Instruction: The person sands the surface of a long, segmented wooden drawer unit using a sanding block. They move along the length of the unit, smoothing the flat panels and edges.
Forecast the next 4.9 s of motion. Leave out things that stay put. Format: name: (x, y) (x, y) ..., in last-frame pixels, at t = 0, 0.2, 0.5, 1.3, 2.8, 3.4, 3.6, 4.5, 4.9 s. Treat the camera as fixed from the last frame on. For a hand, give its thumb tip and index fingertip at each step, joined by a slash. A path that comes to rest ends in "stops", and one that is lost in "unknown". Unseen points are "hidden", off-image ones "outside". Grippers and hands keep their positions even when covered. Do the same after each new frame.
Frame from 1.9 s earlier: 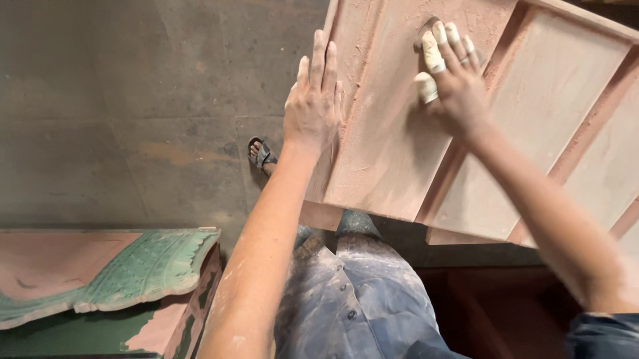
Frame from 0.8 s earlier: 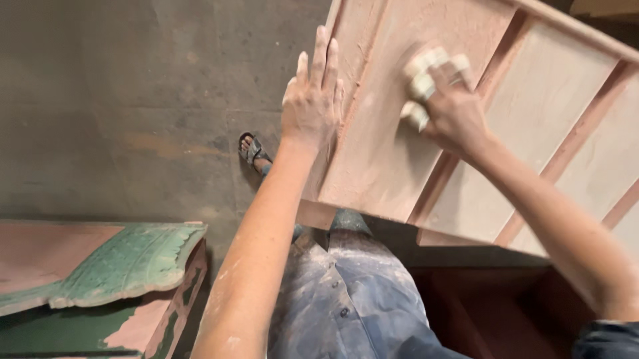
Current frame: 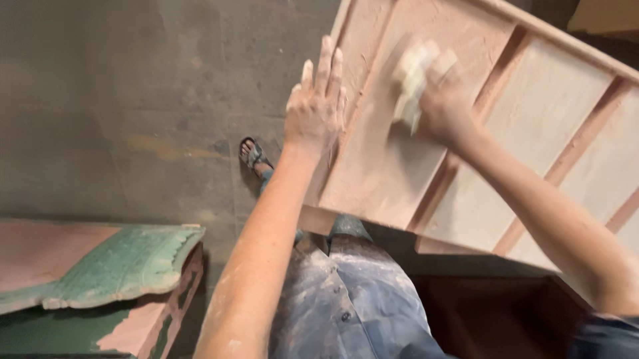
gray sanding block: (413, 62) (363, 161) (365, 145) (365, 145) (365, 145) (365, 145) (362, 145) (377, 153) (392, 188)
left hand: (343, 95)/(336, 54) (343, 85)/(336, 43) (342, 86)/(336, 47) (345, 89)/(337, 49) (344, 92)/(337, 52) (344, 92)/(337, 52) (345, 90)/(340, 48) (352, 74)/(352, 30) (353, 90)/(347, 47)
right hand: (403, 94)/(413, 76) (365, 184)/(350, 155) (388, 152)/(384, 119) (426, 126)/(434, 98) (438, 122)/(468, 85) (380, 150)/(379, 126) (345, 166)/(350, 136) (346, 175)/(368, 143) (362, 131)/(392, 101)

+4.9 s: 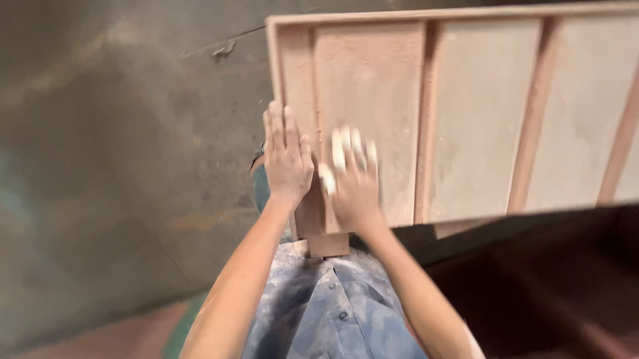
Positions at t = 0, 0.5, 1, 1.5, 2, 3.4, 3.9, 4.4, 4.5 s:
gray sanding block: (367, 207) (399, 235) (426, 258) (422, 260) (443, 267) (455, 258) (446, 269) (441, 263) (445, 261)
left hand: (306, 137)/(287, 108) (396, 170)/(419, 134) (385, 193)/(419, 193) (395, 189)/(432, 177) (430, 192)/(454, 159) (434, 188)/(457, 154) (434, 188)/(461, 155) stops
right hand: (326, 166)/(340, 134) (377, 198)/(415, 185) (384, 226)/(410, 227) (389, 218)/(411, 233) (418, 223)/(434, 242) (432, 212)/(447, 235) (418, 222)/(438, 247) (416, 217)/(435, 242) (418, 215)/(438, 240)

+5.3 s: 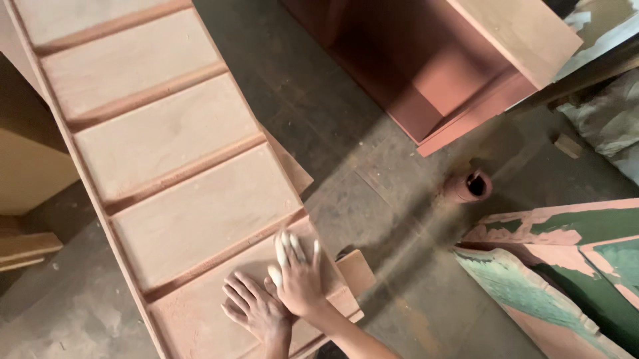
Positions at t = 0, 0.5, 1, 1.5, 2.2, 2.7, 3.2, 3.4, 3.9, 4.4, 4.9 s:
gray sanding block: (290, 247) (309, 237) (314, 235) (304, 242) (306, 238) (302, 240) (312, 236) (311, 237) (307, 239) stops
left hand: (269, 278)/(236, 273) (269, 281)/(237, 276) (270, 281)/(236, 276) (271, 279)/(237, 275) (271, 278)/(235, 274) (270, 278)/(235, 274) (268, 278)/(233, 274) (268, 279)/(232, 275) (269, 277)/(234, 271) (270, 276)/(247, 260) (273, 279)/(256, 260)
right hand: (271, 268)/(281, 236) (294, 254)/(300, 227) (298, 252)/(305, 228) (286, 263)/(296, 236) (290, 259)/(298, 235) (278, 264)/(291, 237) (294, 250)/(306, 226) (297, 255)/(304, 232) (296, 261)/(297, 236) (291, 263)/(295, 238) (295, 266)/(297, 240)

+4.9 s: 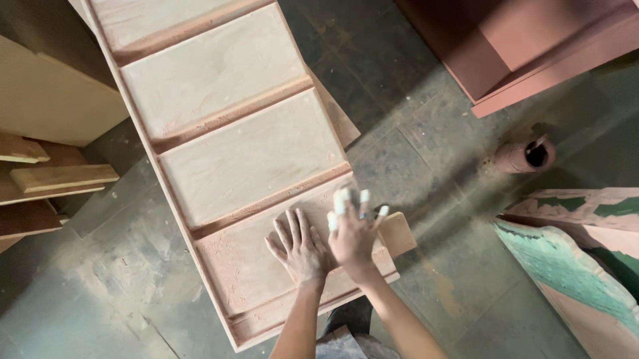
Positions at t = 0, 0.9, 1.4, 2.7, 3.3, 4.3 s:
right hand: (336, 221)/(340, 196) (341, 208)/(350, 187) (342, 215)/(350, 191) (333, 226)/(341, 201) (342, 213)/(345, 189) (343, 233)/(340, 203)

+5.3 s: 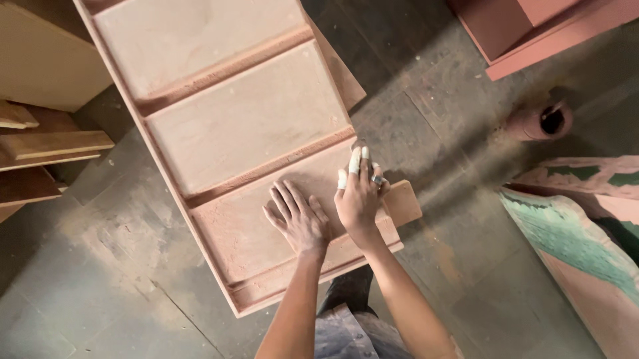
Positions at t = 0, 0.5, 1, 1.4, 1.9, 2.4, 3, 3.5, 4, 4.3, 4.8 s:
gray sanding block: (361, 158) (373, 174) (383, 191) (378, 186) (373, 192) (336, 226) hidden hidden hidden hidden hidden
left hand: (312, 198)/(285, 183) (314, 196)/(286, 181) (315, 196)/(288, 181) (319, 196)/(289, 183) (320, 193)/(291, 176) (334, 228)/(333, 211) (355, 218)/(362, 185) (372, 216)/(385, 193) (311, 261)/(328, 239) (327, 257)/(341, 232) (358, 251)/(368, 225)
right hand: (343, 174)/(357, 152) (373, 188)/(371, 165) (381, 216)/(382, 189) (374, 206)/(374, 182) (366, 213)/(370, 191) (338, 228)/(351, 223) (361, 228)/(393, 241) (381, 253)/(396, 251) (381, 250)/(393, 244) stops

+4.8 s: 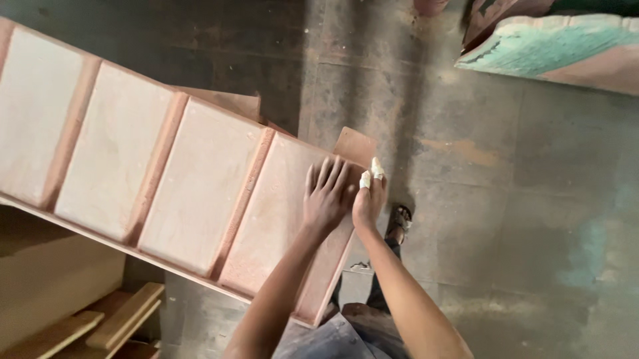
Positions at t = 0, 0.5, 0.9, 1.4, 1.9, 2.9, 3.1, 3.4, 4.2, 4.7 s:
gray sanding block: hidden hidden hidden hidden (332, 148) (266, 247) hidden hidden hidden hidden
left hand: (350, 188)/(342, 164) (350, 196)/(340, 169) (347, 204)/(344, 177) (348, 176)/(333, 153) (343, 170)/(331, 146) (291, 240)/(262, 240) (270, 240)/(244, 247) (262, 261)/(236, 269) (255, 261)/(227, 274) (250, 249)/(225, 261)
right hand: (369, 175)/(375, 161) (372, 171)/(379, 158) (370, 171)/(377, 157) (367, 175)/(373, 159) (369, 182)/(376, 167) (342, 164)/(361, 151) (328, 168)/(350, 143) (279, 191)/(277, 157) (264, 188)/(256, 164) (264, 192)/(256, 166)

